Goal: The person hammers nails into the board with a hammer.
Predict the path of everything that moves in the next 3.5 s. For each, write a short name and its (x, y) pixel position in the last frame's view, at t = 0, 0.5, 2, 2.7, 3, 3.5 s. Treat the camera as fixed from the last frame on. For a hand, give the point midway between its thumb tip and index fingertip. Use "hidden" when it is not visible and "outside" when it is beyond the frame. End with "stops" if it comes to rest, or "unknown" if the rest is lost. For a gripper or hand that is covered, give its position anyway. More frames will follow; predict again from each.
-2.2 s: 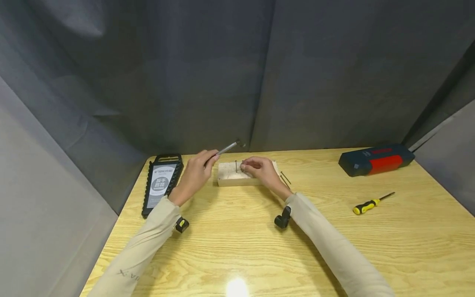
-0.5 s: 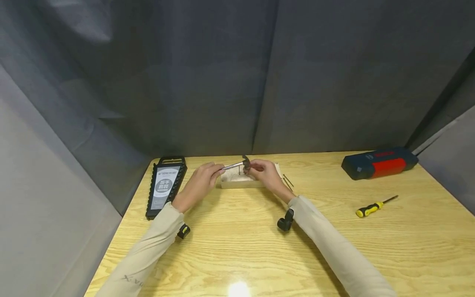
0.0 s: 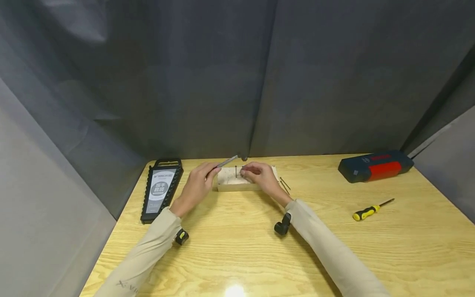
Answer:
right hand: (248, 171) (247, 171) (248, 171) (287, 170) (292, 180) (297, 181)

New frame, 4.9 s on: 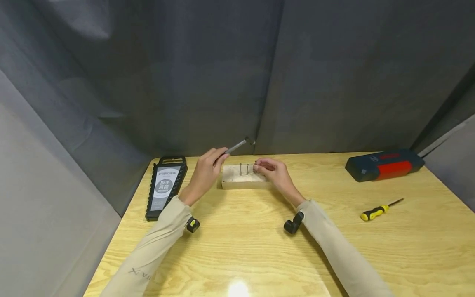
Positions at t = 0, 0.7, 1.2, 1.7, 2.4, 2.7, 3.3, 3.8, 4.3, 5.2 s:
small claw hammer: (232, 149) (235, 161) (236, 163) (235, 162) (235, 162) (235, 162) (229, 146) (239, 164) (232, 151) (238, 165)
left hand: (236, 155) (239, 162) (240, 166) (239, 164) (239, 166) (239, 165) (237, 153) (243, 166) (236, 153) (242, 168)

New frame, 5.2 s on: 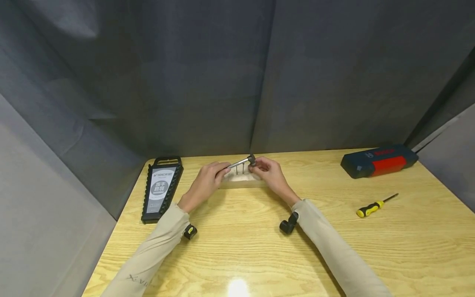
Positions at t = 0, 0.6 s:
small claw hammer: (234, 165) (227, 151)
left hand: (238, 167) (232, 153)

